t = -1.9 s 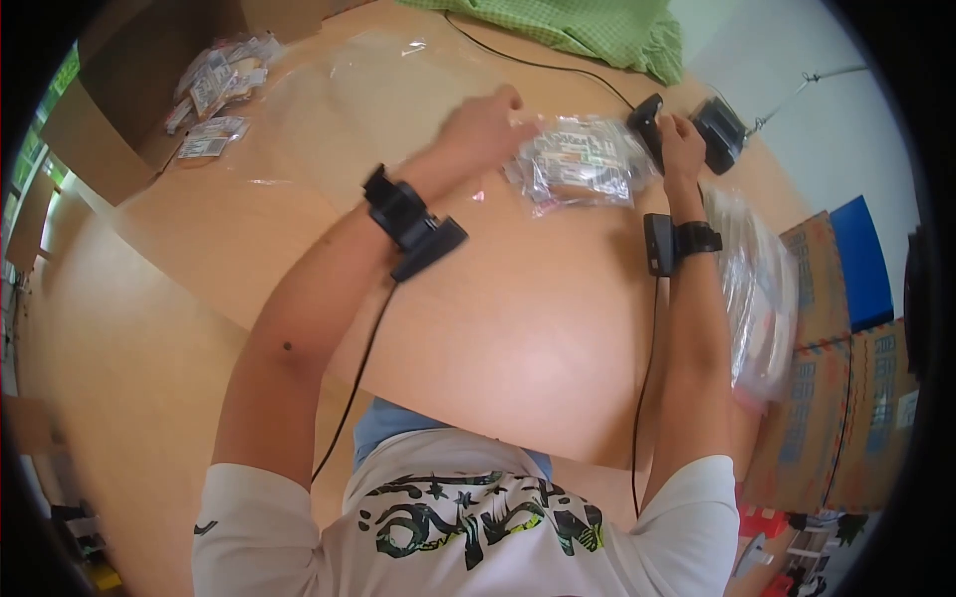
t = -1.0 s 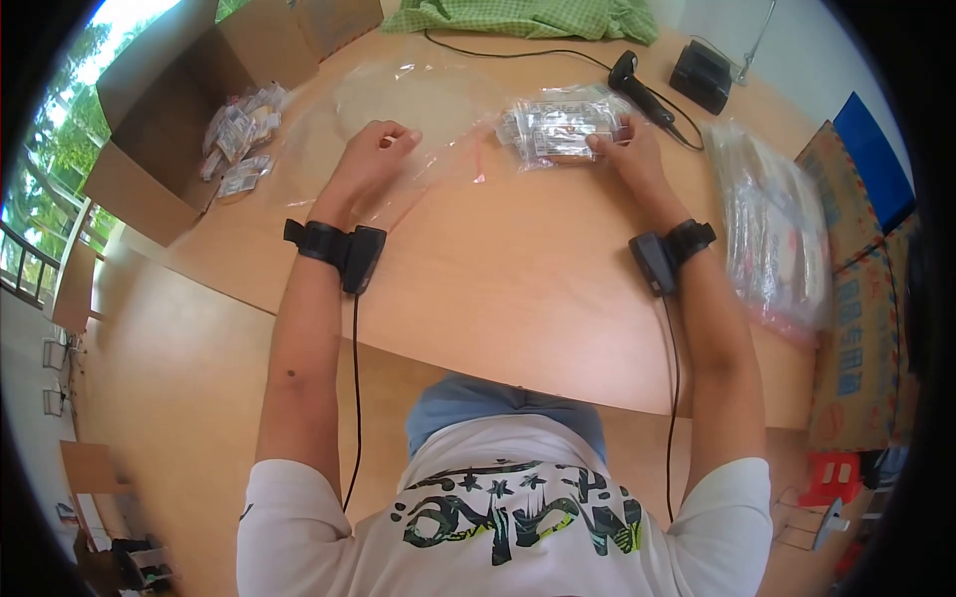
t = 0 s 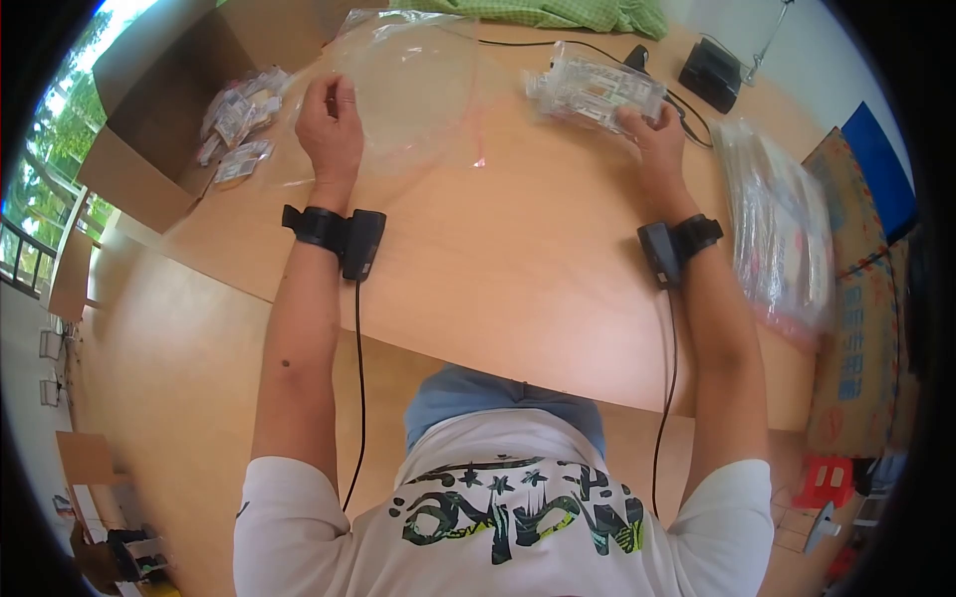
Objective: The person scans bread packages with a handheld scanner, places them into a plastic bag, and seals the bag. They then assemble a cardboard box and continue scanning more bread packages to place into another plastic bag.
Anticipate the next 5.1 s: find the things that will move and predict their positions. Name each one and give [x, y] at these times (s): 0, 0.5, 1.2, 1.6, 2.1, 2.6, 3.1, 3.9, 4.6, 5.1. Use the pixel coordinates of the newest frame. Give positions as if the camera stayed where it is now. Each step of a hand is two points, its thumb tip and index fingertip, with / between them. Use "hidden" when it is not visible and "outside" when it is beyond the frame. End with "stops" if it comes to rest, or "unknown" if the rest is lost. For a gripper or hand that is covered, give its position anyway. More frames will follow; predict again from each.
clear plastic bag with red strip: [400, 93] [378, 116] [464, 191] [481, 200] [499, 233] [522, 236] [515, 242] [484, 223] [485, 231] [470, 243]
wrapped bread package: [595, 93] [512, 126] [483, 119] [513, 129] [508, 131] [521, 157] [546, 141] [465, 157] stops
wrapped bread package: hidden [581, 96] [581, 96] [581, 96] [581, 96] [581, 96] [581, 96] [581, 96] [573, 97] [676, 139]
left hand: [339, 86]/[337, 86] [430, 101]/[424, 95] [547, 267]/[561, 230] [521, 302]/[554, 245] [493, 361]/[512, 305] [491, 339]/[502, 318] [491, 352]/[508, 335] [517, 348]/[519, 295] [558, 336]/[543, 316] [540, 318]/[540, 307]
right hand: [626, 104]/[637, 101] [546, 128]/[539, 122] [519, 142]/[523, 126] [534, 152]/[523, 134] [531, 160]/[515, 136] [557, 193]/[546, 191] [570, 176]/[561, 166] [628, 253]/[595, 245] [585, 104]/[617, 94] [727, 185]/[689, 169]

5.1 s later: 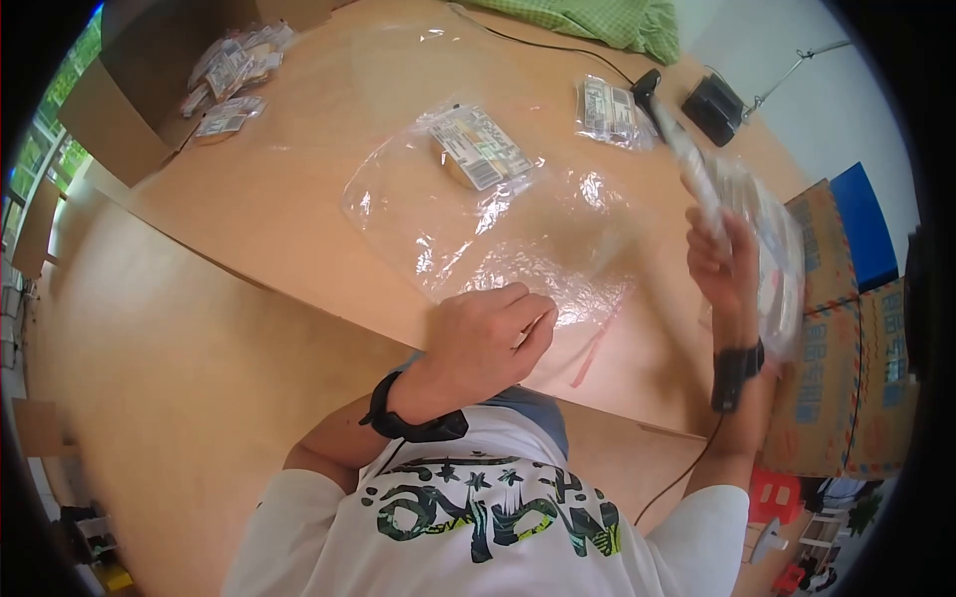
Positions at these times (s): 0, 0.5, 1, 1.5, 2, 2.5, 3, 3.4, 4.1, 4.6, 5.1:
clear plastic bag with red strip: [490, 239] [526, 235] [516, 247] [487, 250] [489, 260] [485, 258] [482, 260] [481, 259] [483, 261] [491, 261] [519, 256]
wrapped bread package: [478, 146] [478, 146] [478, 146] [478, 146] [478, 146] [439, 169] stops
wrapped bread package: [693, 172] [651, 288] [508, 269] [469, 268] [452, 255] [452, 255] [452, 255] [449, 254] [416, 261] stops
left hand: [551, 322]/[551, 312] [564, 322]/[566, 310] [581, 336]/[586, 326] [580, 358]/[595, 347] [565, 382]/[583, 346] [525, 394]/[546, 358] [527, 392]/[546, 358] [524, 393]/[544, 357] [526, 391]/[551, 359] [535, 393]/[564, 349] [557, 377]/[584, 330]
right hand: [731, 222]/[699, 200] [689, 293]/[670, 262] [565, 271]/[547, 260] [521, 274]/[504, 263] [535, 236]/[530, 225] [528, 203]/[513, 186] [530, 222]/[514, 193] [528, 236]/[534, 245] [515, 269]/[506, 242] [515, 244]/[501, 206] [697, 155]/[680, 160]

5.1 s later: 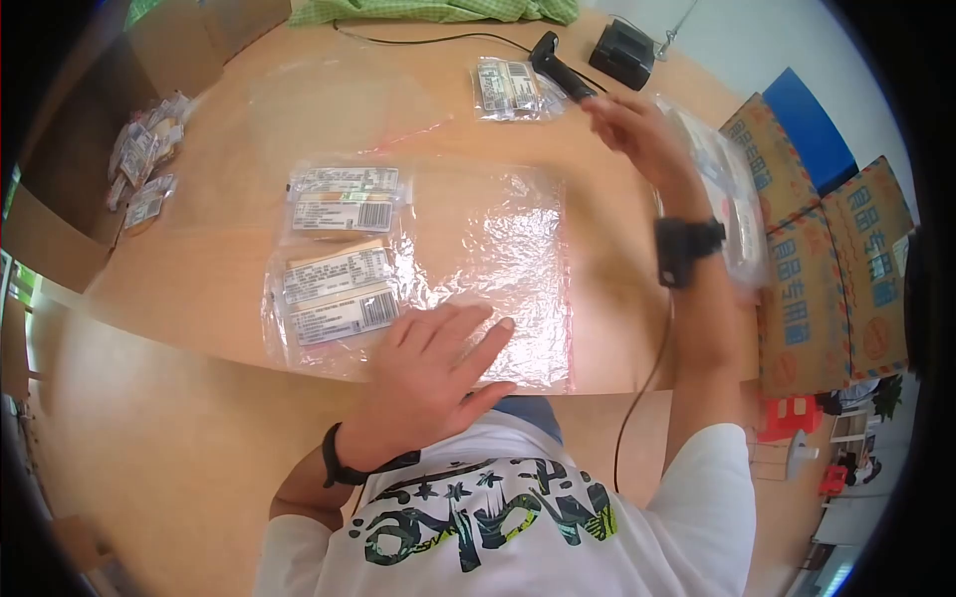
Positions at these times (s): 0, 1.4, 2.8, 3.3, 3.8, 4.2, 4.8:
clear plastic bag with red strip: [424, 272] [424, 275] [417, 277] [395, 272] [422, 281] [434, 278] [422, 281]
wrapped bread package: [509, 88] [569, 237] [478, 215] stops
wrapped bread package: hidden [524, 89] [524, 89] [514, 92] [593, 181] [666, 274] [610, 298]
left hand: [500, 380]/[508, 329] [512, 345]/[514, 335] [543, 389]/[528, 370] [538, 400]/[557, 357] [542, 360]/[526, 342] [550, 362]/[539, 340] [546, 371]/[539, 345]
right hand: [600, 107]/[586, 117] [597, 197]/[596, 197] [551, 129]/[562, 114] [545, 116]/[544, 113] [644, 207]/[635, 200] [691, 311]/[690, 295] [671, 312]/[664, 297]

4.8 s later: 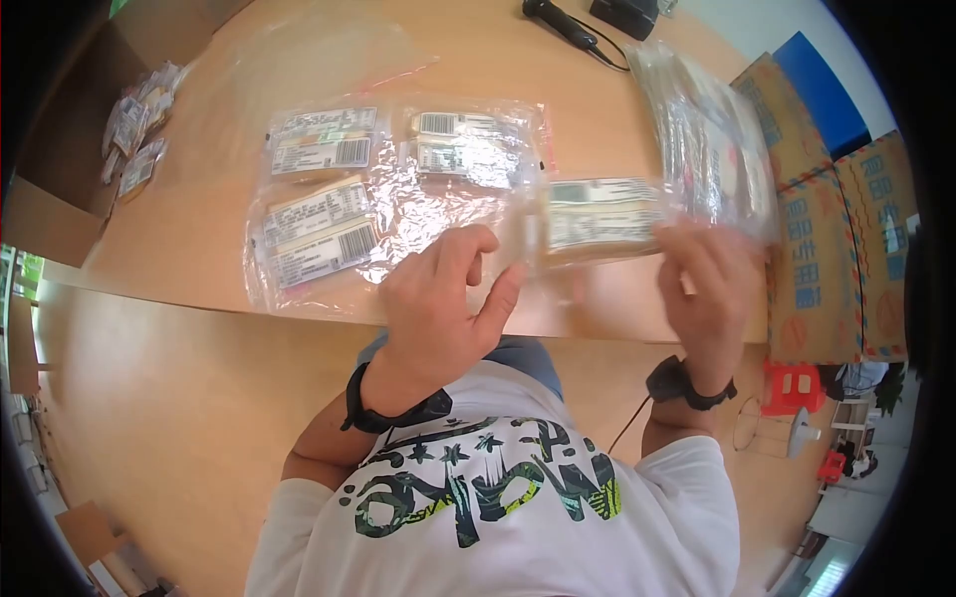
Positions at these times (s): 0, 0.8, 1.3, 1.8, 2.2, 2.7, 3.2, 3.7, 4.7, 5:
clear plastic bag with red strip: [397, 209] [399, 209] [397, 208] [393, 212] [396, 215] [407, 226] [433, 251] [475, 284] [719, 155] [707, 152]
wrapped bread package: [323, 142] [323, 142] [323, 142] [323, 142] [323, 142] [338, 141] [392, 143] [454, 159] hidden hidden
wrapped bread package: [320, 233] [320, 233] [320, 233] [320, 233] [320, 233] [311, 237] [319, 232] [365, 232] hidden hidden
wrapped bread package: [463, 146] [463, 146] [463, 146] [463, 146] [463, 146] [471, 172] [515, 244] [582, 273] hidden hidden
wrapped bread package: [597, 216] [626, 221] [582, 216] [452, 243] [456, 250] [473, 275] [429, 340] [492, 350] hidden hidden
left hand: [534, 306]/[524, 277] [545, 303]/[540, 271] [538, 312]/[534, 278] [528, 309]/[524, 278] [486, 357]/[503, 306] [515, 353]/[541, 339] [457, 438]/[466, 435] [440, 475]/[421, 472] [732, 187]/[740, 183] [692, 217]/[705, 206]
right hand: [672, 248]/[663, 227] [702, 249]/[695, 229] [657, 235]/[648, 214] [552, 278]/[541, 252] [547, 339]/[521, 254] [485, 145]/[499, 102] [515, 203]/[515, 196] [570, 206]/[538, 199] [782, 179]/[782, 168] [742, 201]/[769, 164]

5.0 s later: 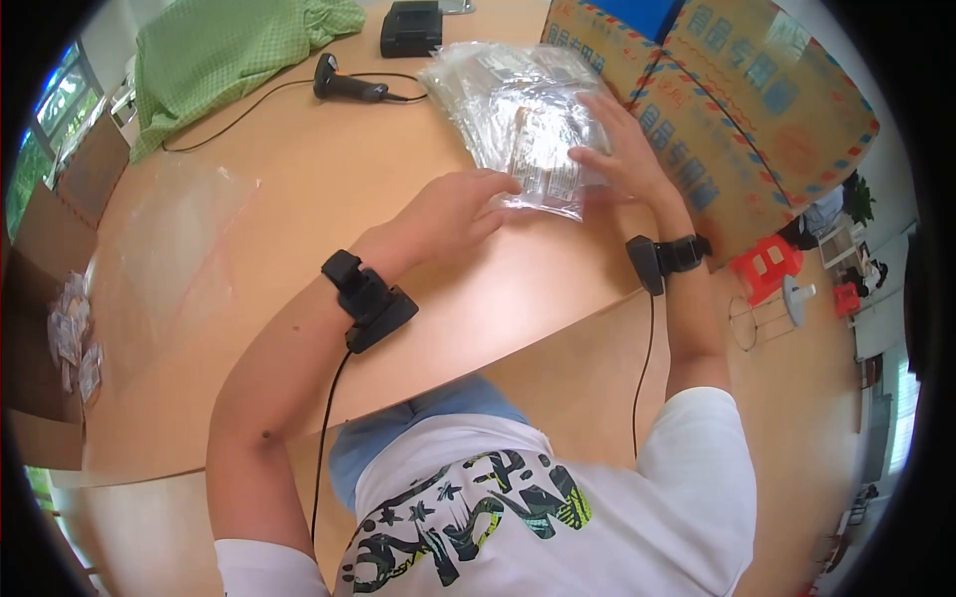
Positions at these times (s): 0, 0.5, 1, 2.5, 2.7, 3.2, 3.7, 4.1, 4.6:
clear plastic bag with red strip: [526, 127] [532, 120] [517, 103] [535, 116] stops
clear plastic bag with red strip: [176, 254] [176, 254] [176, 254] [152, 267] [155, 256] [191, 257] [216, 255] [206, 272] [202, 282]
wrapped bread package: hidden hidden hidden [95, 303] [117, 296] [130, 311] [130, 311] [130, 311] [138, 292]
wrapped bread package with red logo: hidden hidden hidden [112, 299] [137, 296] [129, 324] stops
wrapped bread package: [90, 372] [90, 372] [90, 372] [119, 372] [129, 365] [113, 403] stops
left hand: [502, 212]/[516, 191] [322, 343]/[336, 314] [301, 432]/[297, 394] [101, 315]/[85, 299] [126, 312]/[105, 301] [170, 353]/[148, 311] [247, 375]/[225, 331] [182, 351]/[160, 320] [139, 295]/[112, 282]
right hand: [571, 153]/[582, 99] [550, 207]/[536, 146] [564, 168]/[551, 143] [202, 305]/[188, 281] [200, 297]/[196, 278] [245, 200]/[256, 191] [285, 203]/[292, 173] [305, 205]/[324, 186] [343, 91]/[362, 60]

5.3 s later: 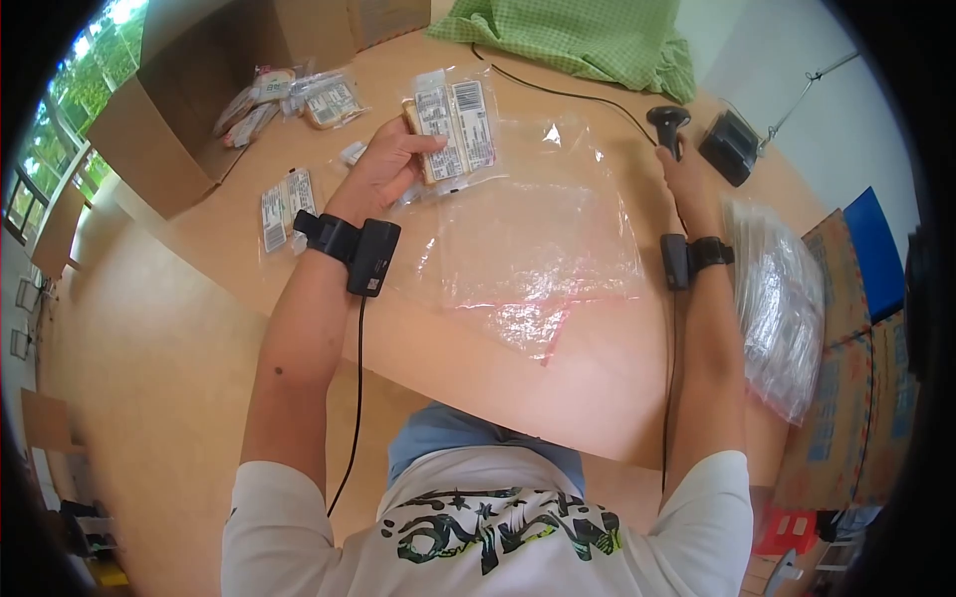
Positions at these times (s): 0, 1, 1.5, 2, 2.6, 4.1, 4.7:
black handheld barcode scanner: [669, 131] [574, 182] [574, 184] [590, 172] [590, 172] [605, 173] [588, 226]
wrapped bread package: [453, 128] [485, 167] [492, 172] [501, 208] stops
wrapped bread package with red logo: [366, 161] [366, 161] [366, 161] [397, 167] [342, 99] [507, 219] [507, 187]
left hand: [440, 142]/[452, 108] [467, 146]/[486, 130] [471, 154]/[491, 133] [403, 148]/[368, 113] [360, 117]/[346, 105] [508, 229]/[448, 190] [490, 194]/[477, 175]
right hand: [660, 150]/[675, 134] [595, 224]/[591, 186] [597, 221]/[594, 187] [608, 213]/[605, 177] [609, 213]/[606, 180] [622, 224]/[623, 185] [592, 265]/[605, 223]

